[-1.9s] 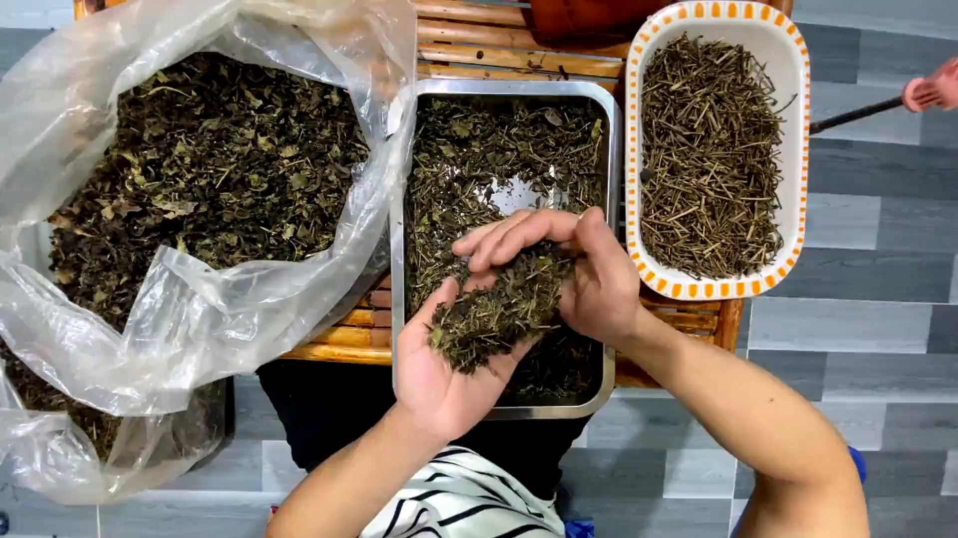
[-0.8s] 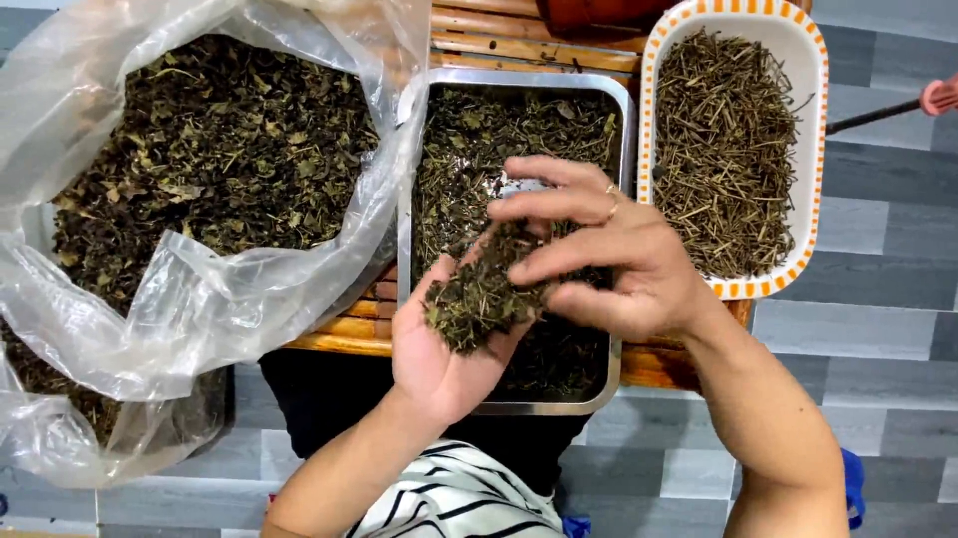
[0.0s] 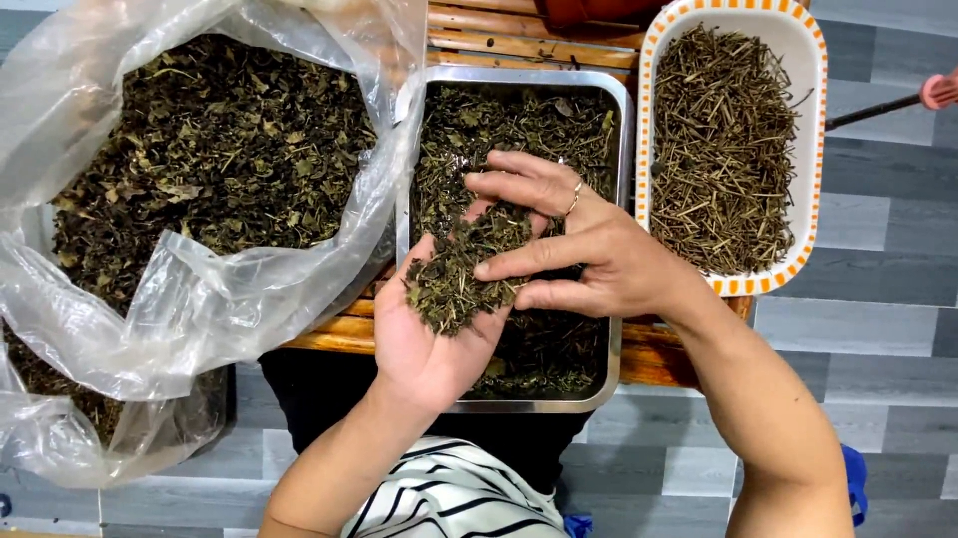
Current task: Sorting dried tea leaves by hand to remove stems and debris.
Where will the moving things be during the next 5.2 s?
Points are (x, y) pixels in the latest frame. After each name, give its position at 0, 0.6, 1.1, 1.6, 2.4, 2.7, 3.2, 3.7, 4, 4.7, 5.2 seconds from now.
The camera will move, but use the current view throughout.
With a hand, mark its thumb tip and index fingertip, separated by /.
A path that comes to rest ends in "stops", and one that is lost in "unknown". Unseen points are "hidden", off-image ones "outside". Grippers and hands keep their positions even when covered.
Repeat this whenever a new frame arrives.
handful of dried tea leaves: (464, 275) (471, 276) (475, 281) (484, 294) (514, 304) (512, 319) (511, 343) (497, 327) (484, 322) (484, 311) (467, 322)
left hand: (430, 236)/(474, 201) (441, 238)/(481, 209) (460, 241)/(488, 216) (468, 253)/(486, 229) (491, 272)/(530, 233) (489, 289)/(533, 251) (484, 312)/(535, 275) (470, 297)/(517, 258) (457, 285)/(496, 250) (454, 279)/(499, 251) (444, 279)/(496, 240)
right hand: (519, 302)/(478, 271) (512, 284)/(490, 272) (517, 261)/(505, 248) (518, 267)/(513, 262) (762, 101)/(738, 124) (766, 101)/(755, 117) (744, 126)/(754, 119) (662, 160)/(647, 164) (510, 273)/(498, 273) (686, 146)/(673, 145) (481, 347)/(460, 307)

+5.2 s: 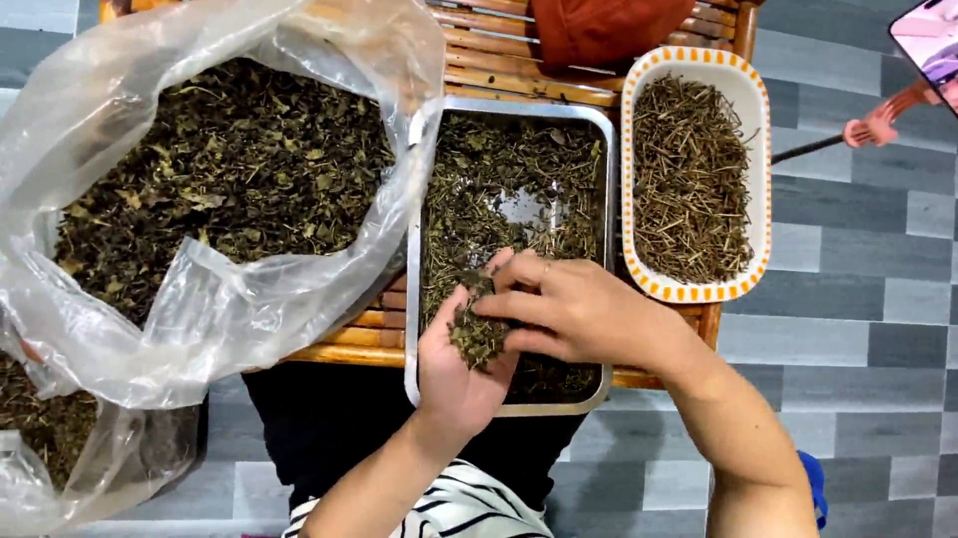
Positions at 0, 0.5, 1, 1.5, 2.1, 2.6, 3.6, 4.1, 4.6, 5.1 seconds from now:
handful of dried tea leaves: (476, 326) (485, 323) (499, 326) (516, 325) (518, 333) (514, 330) (488, 324) (492, 328) stops
left hand: (455, 285)/(500, 250) (465, 284)/(504, 250) (479, 290)/(520, 254) (491, 296)/(533, 262) (499, 303)/(536, 274) (492, 301)/(533, 268) (463, 303)/(503, 263) stops
right hand: (497, 343)/(476, 307) (515, 296)/(502, 304) (543, 298)/(541, 297) (694, 220)/(681, 231) (707, 251)/(716, 266) (631, 309)/(624, 321) (485, 354)/(485, 357) (531, 345)/(519, 351) (539, 337)/(532, 339) (553, 339)/(546, 336)

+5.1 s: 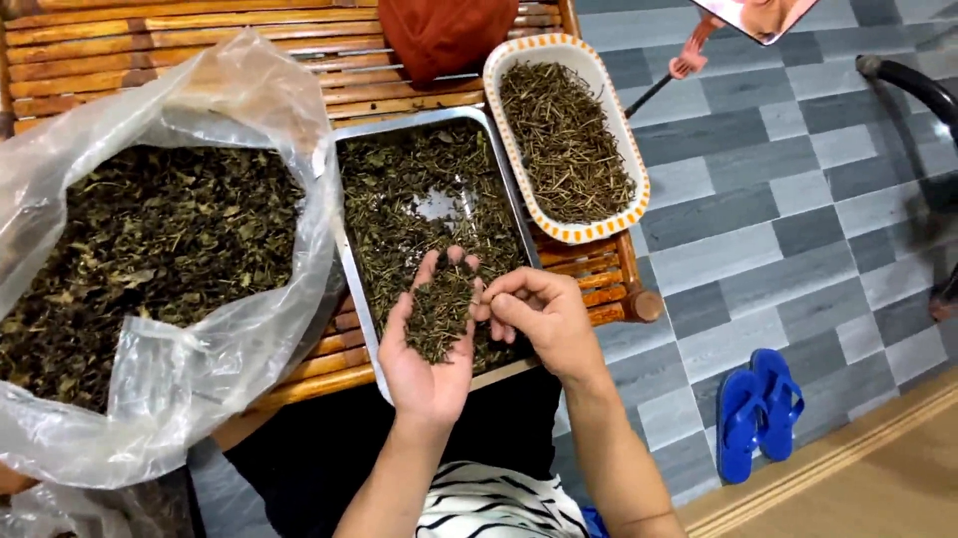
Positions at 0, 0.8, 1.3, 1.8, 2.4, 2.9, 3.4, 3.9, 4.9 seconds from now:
right hand: (491, 299)/(484, 298) (467, 345)/(457, 333) (449, 329)/(447, 327) (455, 332)/(456, 340) (598, 187)/(607, 167) (433, 341)/(434, 317) (452, 327)/(443, 323) (463, 310)/(456, 307) (491, 289)/(485, 281)

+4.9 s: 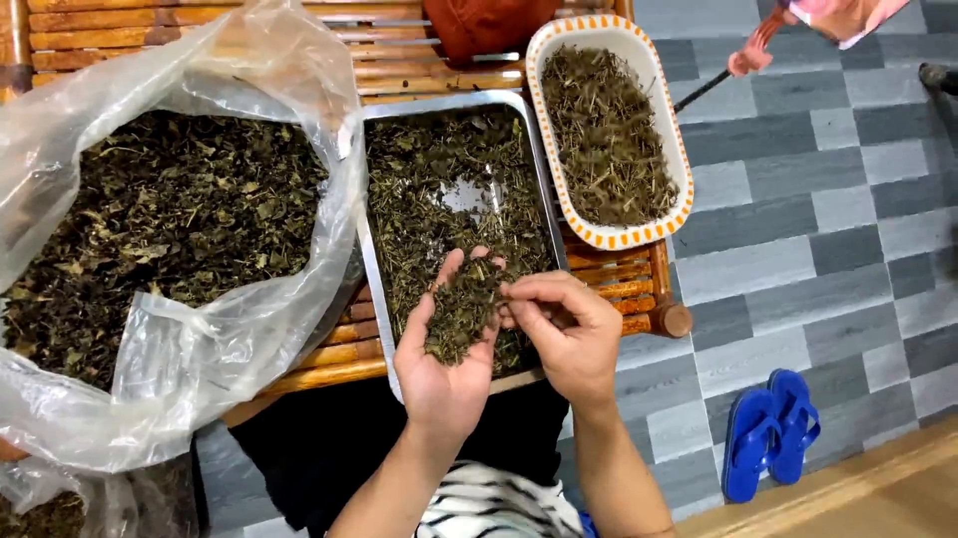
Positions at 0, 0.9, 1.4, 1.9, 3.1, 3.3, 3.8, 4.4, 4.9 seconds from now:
right hand: (516, 298)/(511, 290) (521, 291)/(519, 279) (521, 286)/(519, 290) (533, 284)/(537, 290) (489, 263)/(487, 268) (496, 279)/(499, 288) (630, 199)/(636, 166) (441, 310)/(460, 284) (504, 241)/(491, 240)

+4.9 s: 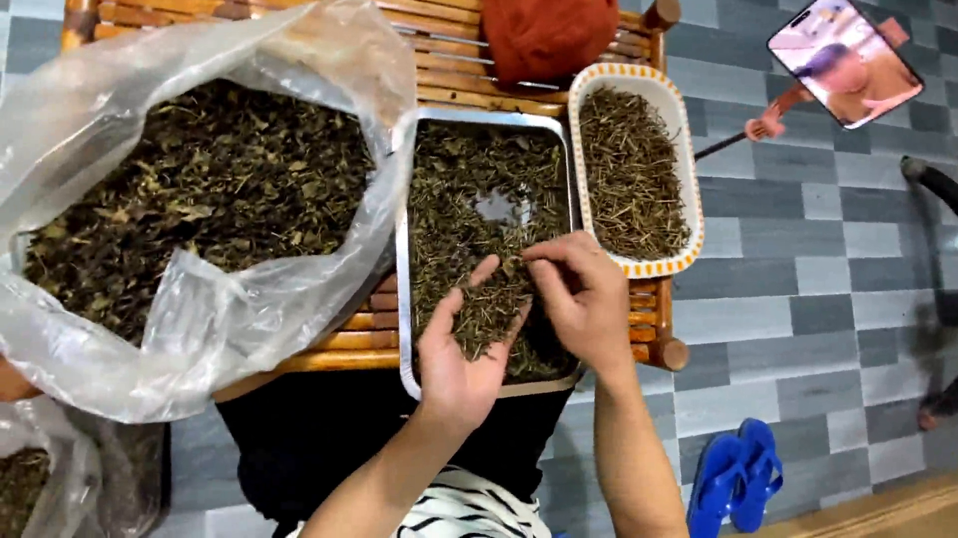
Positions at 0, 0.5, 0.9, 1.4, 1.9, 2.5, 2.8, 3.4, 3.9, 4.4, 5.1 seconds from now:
handful of dried tea leaves: (488, 309) (478, 313) (480, 311) (483, 314) (502, 286) (244, 196) hidden hidden hidden hidden hidden
left hand: (457, 287)/(489, 257) (452, 290)/(484, 261) (452, 286)/(488, 254) (459, 293)/(491, 260) (480, 257)/(517, 232) (231, 116)/(260, 128) (299, 195)/(305, 160) (464, 290)/(470, 236) (469, 273)/(491, 260) (455, 284)/(477, 250) (451, 287)/(477, 255)
right hand: (535, 254)/(524, 252) (501, 294)/(501, 275) (527, 277)/(515, 268) (517, 294)/(515, 269) (564, 307)/(568, 281) (542, 324)/(547, 293) (437, 362)/(474, 260) (481, 282)/(481, 270) (542, 280)/(519, 275) (533, 280)/(517, 245) (487, 312)/(493, 279)

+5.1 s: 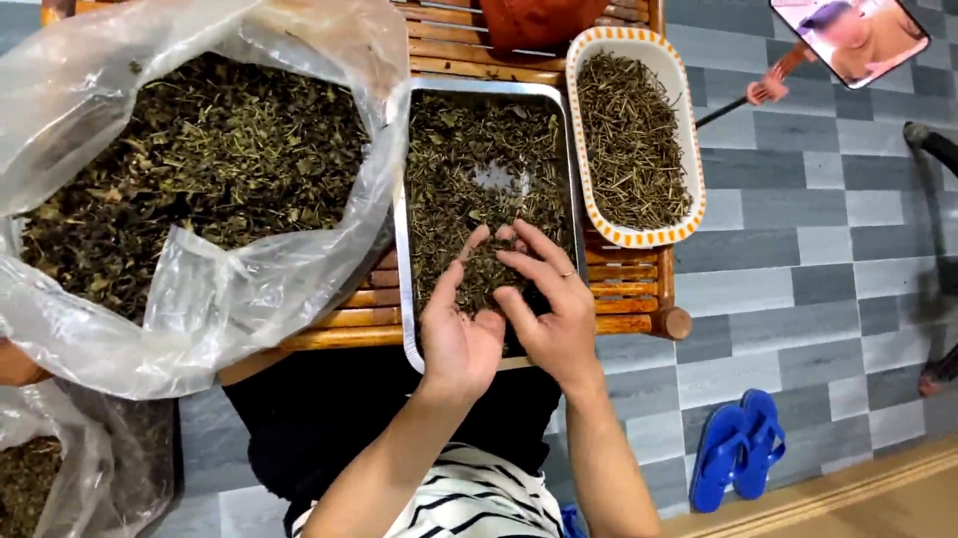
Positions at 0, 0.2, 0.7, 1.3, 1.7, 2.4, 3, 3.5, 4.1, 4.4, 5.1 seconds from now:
handful of dried tea leaves: (485, 276) (484, 276) (481, 280) (469, 290) (465, 305) (492, 299) (499, 282) (502, 289) (491, 292) (490, 285) (483, 302)
left hand: (456, 262)/(480, 229) (454, 264)/(478, 230) (445, 263)/(479, 228) (446, 255)/(473, 234) (451, 271)/(468, 249) (476, 265)/(498, 246) (501, 281)/(498, 249) (489, 274)/(498, 249) (484, 270)/(491, 250) (458, 261)/(491, 230) (452, 282)/(478, 268)
right hand: (493, 284)/(498, 251) (481, 301)/(496, 257) (488, 287)/(472, 257) (474, 271)/(467, 266) (471, 274)/(481, 269) (506, 265)/(509, 264) (528, 255)/(527, 260) (539, 252)/(531, 266) (560, 257)/(553, 266) (651, 195)/(655, 190) (492, 260)/(487, 259)

